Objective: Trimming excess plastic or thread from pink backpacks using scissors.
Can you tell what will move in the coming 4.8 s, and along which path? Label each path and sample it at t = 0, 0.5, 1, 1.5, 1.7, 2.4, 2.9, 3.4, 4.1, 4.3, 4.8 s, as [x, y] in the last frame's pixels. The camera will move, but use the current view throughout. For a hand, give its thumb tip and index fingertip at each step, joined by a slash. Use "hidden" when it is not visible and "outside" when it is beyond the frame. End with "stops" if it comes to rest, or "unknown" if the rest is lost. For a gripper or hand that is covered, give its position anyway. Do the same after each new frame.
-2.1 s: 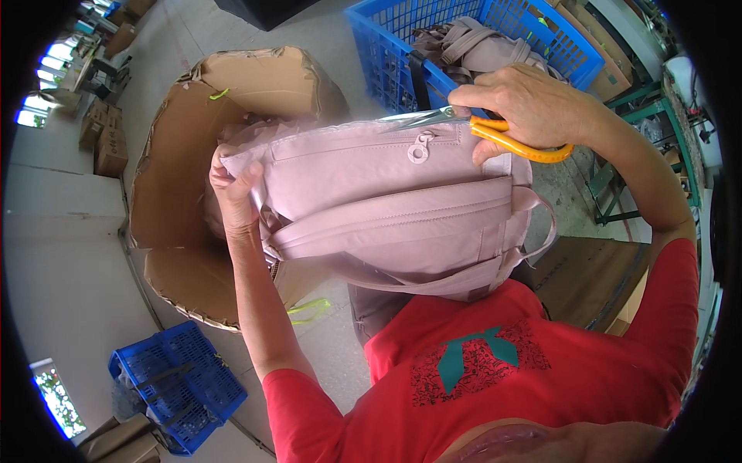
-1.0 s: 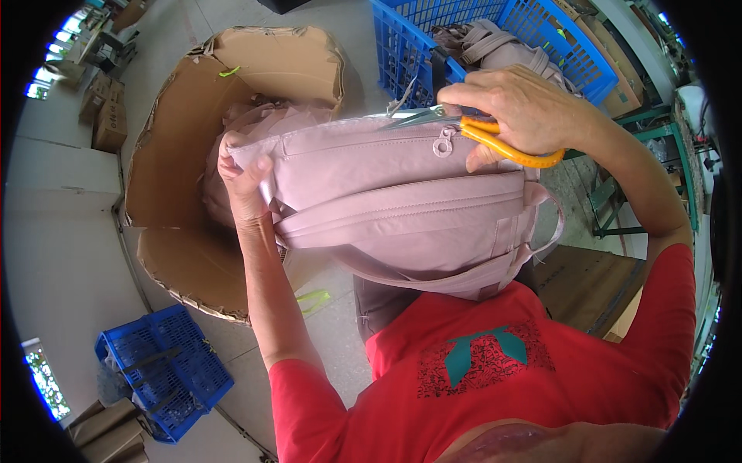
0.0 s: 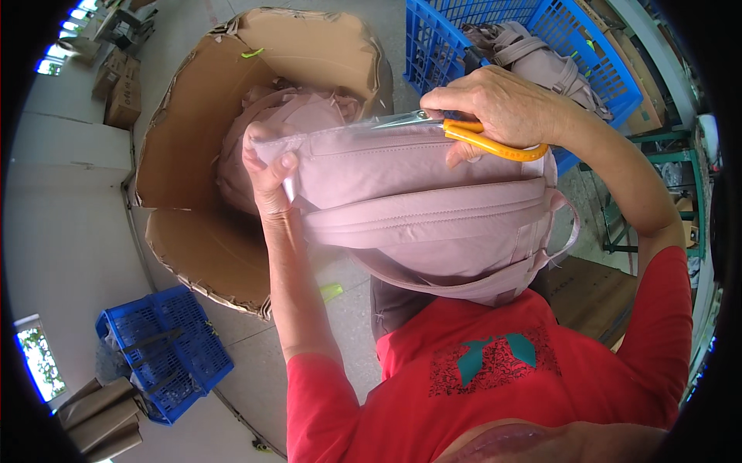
scissors with yellow and teal handles: [449, 123] [451, 125] [426, 131] [413, 130] [413, 124] [490, 125] [476, 130] [465, 131] [468, 129] [496, 83] [589, 110]
pink backpack: [420, 208] [417, 208] [418, 212] [418, 212] [419, 209] [421, 211] [422, 214] [422, 216] [432, 216] [421, 217] [423, 65]
left hand: [292, 156]/[268, 144] [293, 157]/[270, 146] [293, 160]/[270, 148] [300, 158]/[276, 145] [297, 155]/[275, 143] [284, 167]/[263, 157] [282, 174]/[263, 160] [285, 171]/[265, 159] [293, 165]/[271, 150] [276, 165]/[250, 152] [247, 225]/[244, 179]
right hand: [454, 168]/[449, 115] [451, 168]/[449, 120] [427, 169]/[425, 121] [415, 171]/[418, 122] [421, 166]/[414, 123] [494, 175]/[467, 104] [484, 180]/[472, 124] [468, 178]/[468, 128] [470, 170]/[469, 125] [491, 115]/[478, 81] [572, 113]/[558, 83]

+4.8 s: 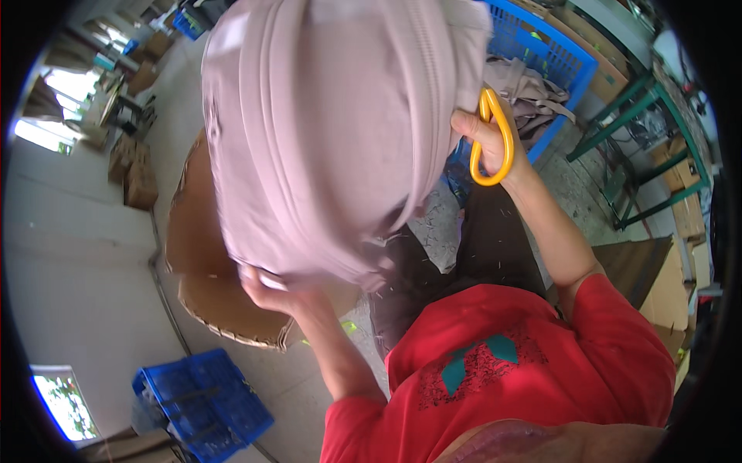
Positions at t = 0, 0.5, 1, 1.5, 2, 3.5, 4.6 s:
scissors with yellow and teal handles: [487, 106] [425, 141] [526, 148] [499, 167] [450, 172] [425, 148] [444, 146]
pink backpack: [336, 133] [380, 215] [379, 229] [375, 231] [376, 243] [394, 233] [398, 227]
left hand: [250, 266]/[247, 238] [341, 159]/[325, 122] [299, 197]/[288, 183] [289, 216]/[276, 195] [299, 218]/[283, 197] [347, 184]/[330, 176] [378, 177]/[365, 168]
right hand: [466, 117]/[456, 97] [437, 185]/[407, 132] [516, 169]/[512, 138] [499, 207]/[484, 143] [455, 214]/[438, 162] [432, 192]/[414, 130] [449, 187]/[441, 135]

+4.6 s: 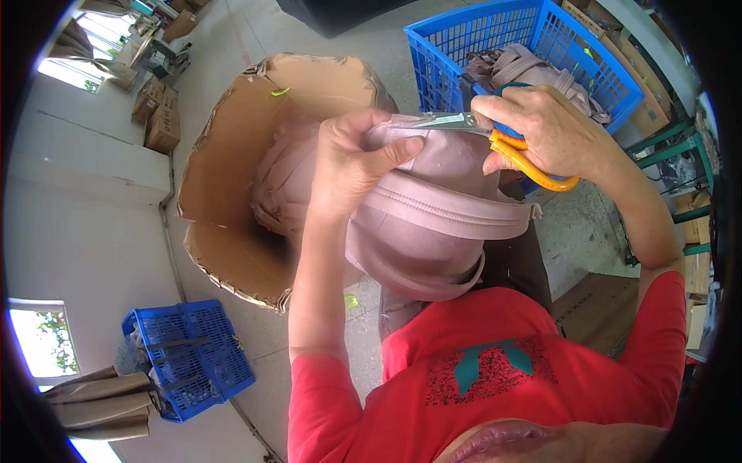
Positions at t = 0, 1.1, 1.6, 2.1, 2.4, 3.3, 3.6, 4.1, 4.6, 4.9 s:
scissors with yellow and teal handles: [493, 132] [540, 108] [563, 88] [621, 146] [643, 177] [597, 101] [579, 1] [516, 140] [540, 134] [537, 121]
pink backpack: [420, 208] [431, 219] [474, 186] [542, 90] stops
pink backpack: [290, 174] [290, 174] [290, 174] [290, 174] [283, 144] [234, 156] [218, 126] [372, 191] [379, 191] [403, 207]
left hand: [422, 147]/[410, 136] [471, 150]/[416, 89] [478, 96]/[449, 38] [307, 226]/[301, 227] [309, 219]/[311, 225] [169, 133]/[162, 127] [99, 168]/[88, 158] [241, 251]/[250, 217] [233, 142]/[237, 140] [244, 160]/[254, 151]
right hand: [490, 174]/[491, 120] [535, 152]/[528, 99] [554, 106]/[544, 72] unknown

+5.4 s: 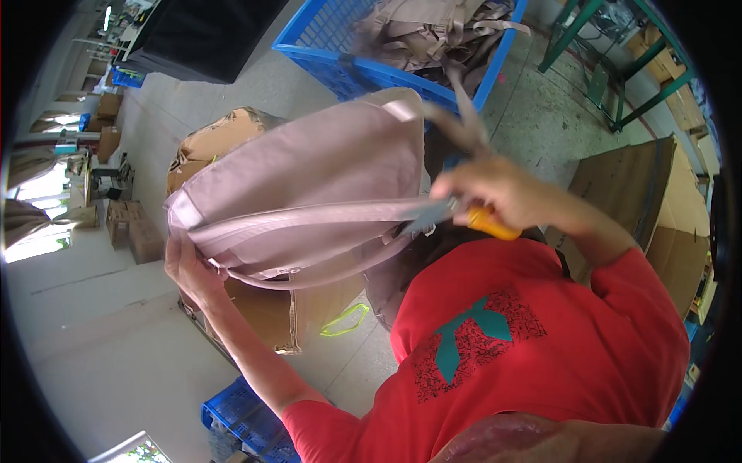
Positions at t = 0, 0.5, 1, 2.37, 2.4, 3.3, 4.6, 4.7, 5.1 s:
scissors with yellow and teal handles: [470, 212] [481, 271] [394, 114] [329, 174] [329, 174] [299, 156] [311, 134] [321, 128] [332, 106]
pink backpack: [313, 191] [294, 206] [306, 219] [281, 258] [280, 258] [283, 238] [304, 222] [306, 221] [324, 209]
left hand: [180, 231]/[189, 230] [182, 238]/[183, 227] [190, 250]/[185, 240] [201, 266]/[197, 258] [202, 265]/[197, 257] [208, 240]/[207, 230] [230, 227]/[229, 218] [232, 227]/[230, 219] [248, 218]/[243, 209]
right hand: [459, 214]/[438, 191] [483, 269]/[457, 255] [400, 163]/[365, 99] [342, 203]/[314, 164] [341, 204]/[314, 164] [320, 201]/[281, 146] [330, 165]/[290, 126] [341, 161]/[301, 121] [346, 124]/[305, 93]

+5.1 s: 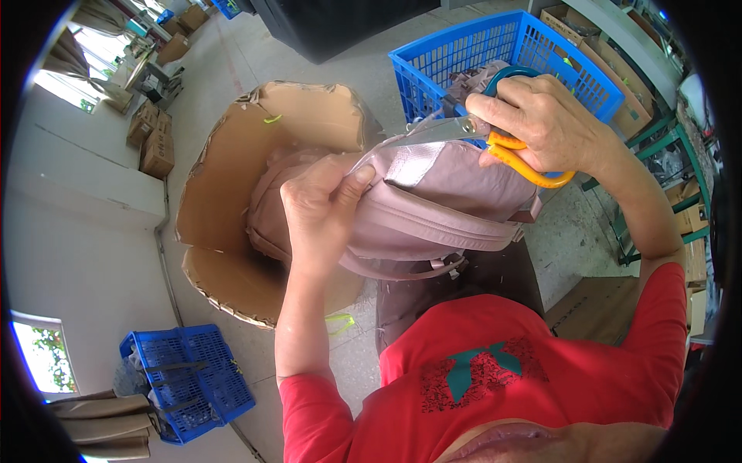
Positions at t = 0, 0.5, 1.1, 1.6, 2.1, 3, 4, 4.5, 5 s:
scissors with yellow and teal handles: [489, 133] [486, 80] [561, 147] [537, 148] [535, 148] [541, 150] [496, 122] [509, 131] [513, 133]
pink backpack: [438, 203] [453, 174] [436, 212] [460, 220] [460, 218] [455, 219] [450, 209] [426, 217] [429, 233]
left hand: [369, 172]/[365, 163] [407, 110]/[369, 64] [391, 187]/[387, 140] [437, 201]/[438, 151] [438, 183]/[430, 155] [447, 185]/[436, 156] [438, 184]/[424, 144] [307, 208]/[297, 197] [309, 205]/[298, 198]
right hand: [487, 151]/[481, 112] [471, 119]/[453, 64] [542, 184]/[532, 126] [535, 184]/[528, 138] [535, 180]/[531, 135] [540, 180]/[537, 137] [490, 161]/[469, 121] [506, 170]/[482, 122] [538, 182]/[501, 126]

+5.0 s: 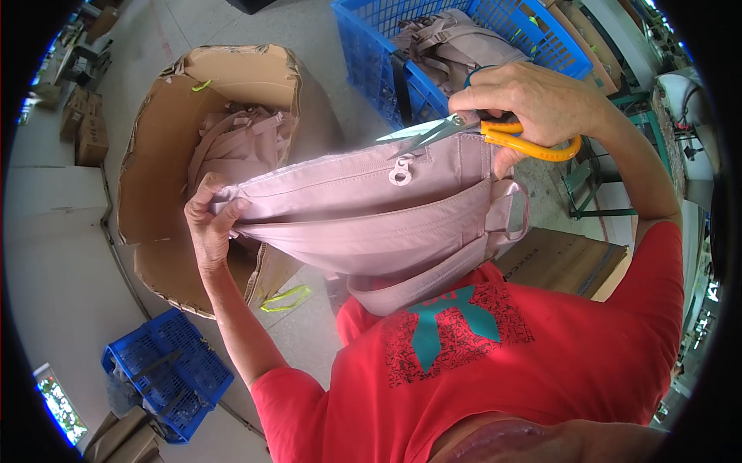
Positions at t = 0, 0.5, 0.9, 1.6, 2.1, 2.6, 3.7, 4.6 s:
scissors with yellow and teal handles: [482, 124] [464, 128] [455, 127] [434, 143] [427, 142] [419, 149] [381, 171] [383, 169]
pink backpack: [380, 220] [375, 223] [369, 225] [368, 226] [365, 228] [362, 232] [354, 243] [352, 244]
left hand: [248, 203]/[235, 197] [249, 201]/[235, 200] [250, 205]/[235, 205] [252, 210]/[235, 210] [255, 213]/[237, 213] [256, 219]/[239, 208] [263, 233]/[240, 226] [265, 241]/[245, 234]
right hand: [505, 182]/[469, 114] [474, 168]/[460, 114] [464, 166]/[456, 118] [448, 180]/[438, 124] [435, 180]/[438, 133] [427, 186]/[428, 139] [407, 221]/[389, 160] [405, 210]/[391, 155]

